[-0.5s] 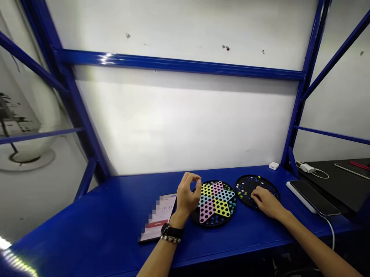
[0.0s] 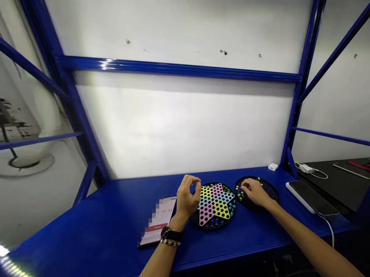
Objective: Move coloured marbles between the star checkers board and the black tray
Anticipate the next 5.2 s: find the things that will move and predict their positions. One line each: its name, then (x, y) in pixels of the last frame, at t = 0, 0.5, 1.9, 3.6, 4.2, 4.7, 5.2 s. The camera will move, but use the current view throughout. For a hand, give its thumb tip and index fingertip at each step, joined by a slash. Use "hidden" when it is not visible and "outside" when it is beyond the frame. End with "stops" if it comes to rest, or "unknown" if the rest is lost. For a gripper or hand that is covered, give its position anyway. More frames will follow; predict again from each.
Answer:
left hand: (198, 183)/(200, 184) (198, 183)/(201, 184) (199, 182)/(201, 185) (185, 183)/(188, 185) (186, 183)/(192, 186) stops
right hand: (242, 188)/(242, 192) (235, 192)/(238, 198) (253, 176)/(256, 181) (180, 218)/(178, 209) (194, 225)/(196, 208) (256, 195)/(255, 198) (226, 187)/(224, 190)

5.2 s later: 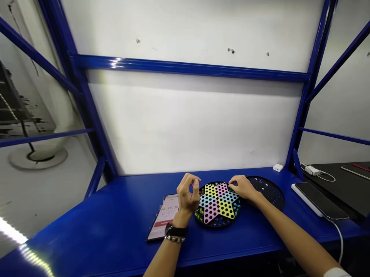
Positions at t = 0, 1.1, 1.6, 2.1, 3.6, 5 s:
star checkers board with round black base: (217, 202) (217, 202) (216, 219) (218, 219) (219, 199) (222, 199)
round black tray with printed game underside: (264, 192) (228, 214) (219, 202) (219, 201) (235, 169) (262, 185)
left hand: (195, 180)/(200, 184) (189, 174)/(198, 175) (214, 194)/(209, 184) (218, 188)/(214, 180) (201, 170)/(205, 175) (211, 184)/(211, 183)
right hand: (231, 186)/(229, 188) (235, 171)/(237, 179) (224, 181)/(223, 179) (225, 183)/(224, 184) (249, 156)/(246, 161) (229, 181)/(230, 184)

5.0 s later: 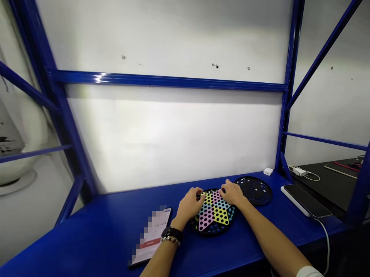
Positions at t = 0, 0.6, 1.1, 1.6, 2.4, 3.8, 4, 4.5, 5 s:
star checkers board with round black base: (213, 210) (213, 210) (213, 213) (213, 213) (213, 213) (214, 213) (214, 215) (210, 220) (210, 220)
left hand: (202, 195)/(202, 194) (204, 194)/(205, 195) (204, 194)/(206, 195) (204, 192)/(206, 194) (205, 194)/(206, 194) (206, 201)/(206, 195) (204, 204)/(208, 196) (204, 201)/(209, 198) (205, 201)/(209, 198)
right hand: (220, 190)/(222, 193) (221, 191)/(226, 200) (221, 193)/(229, 202) (236, 180)/(237, 189) (233, 204)/(230, 205) (219, 198)/(218, 192) (217, 198)/(219, 194) (221, 196)/(217, 196) (213, 197)/(216, 199)

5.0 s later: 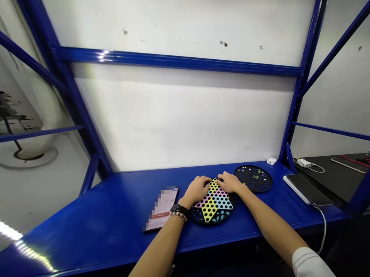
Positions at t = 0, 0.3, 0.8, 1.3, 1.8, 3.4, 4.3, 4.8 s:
right hand: (216, 180)/(219, 183) (217, 179)/(221, 187) (221, 174)/(224, 184) (236, 172)/(237, 174) (220, 182)/(227, 189) unknown

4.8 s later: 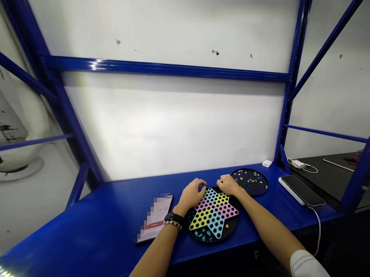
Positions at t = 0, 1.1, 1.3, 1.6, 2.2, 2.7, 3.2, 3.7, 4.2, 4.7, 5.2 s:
star checkers board with round black base: (213, 213) (213, 213) (213, 213) (213, 213) (213, 213) (213, 213) (213, 213) (214, 212) (207, 203) stops
left hand: (204, 187)/(206, 185) (204, 187)/(206, 186) (204, 187)/(206, 186) (205, 187)/(207, 186) (205, 187)/(207, 186) (206, 185)/(208, 186) (206, 189)/(208, 188) (205, 194)/(208, 192) (195, 188)/(199, 185) (194, 186)/(196, 185) (198, 186)/(198, 184)
right hand: (218, 179)/(222, 187) (212, 188)/(222, 194) (213, 186)/(221, 194) (216, 183)/(225, 191) (227, 174)/(228, 181) (233, 184)/(230, 183) (219, 193)/(221, 190) (218, 190)/(223, 190) (218, 202)/(224, 198) (223, 212)/(223, 209) (238, 177)/(239, 180)

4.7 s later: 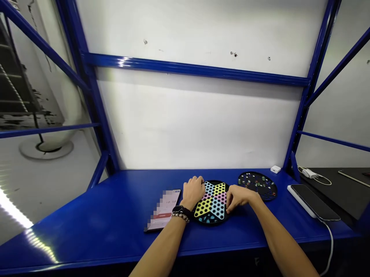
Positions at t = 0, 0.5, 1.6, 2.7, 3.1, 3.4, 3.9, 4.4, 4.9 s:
star checkers board with round black base: (212, 201) (213, 200) (217, 202) (219, 206) stops
left hand: (202, 183)/(203, 183) (205, 184)/(205, 182) (211, 188)/(208, 189) stops
right hand: (228, 213)/(229, 210) (246, 180)/(246, 183) (218, 201)/(226, 193) (220, 185)/(223, 189) (220, 184)/(226, 192) (223, 178)/(227, 189) (243, 173)/(245, 180) (221, 187)/(226, 193) (221, 183)/(230, 193)

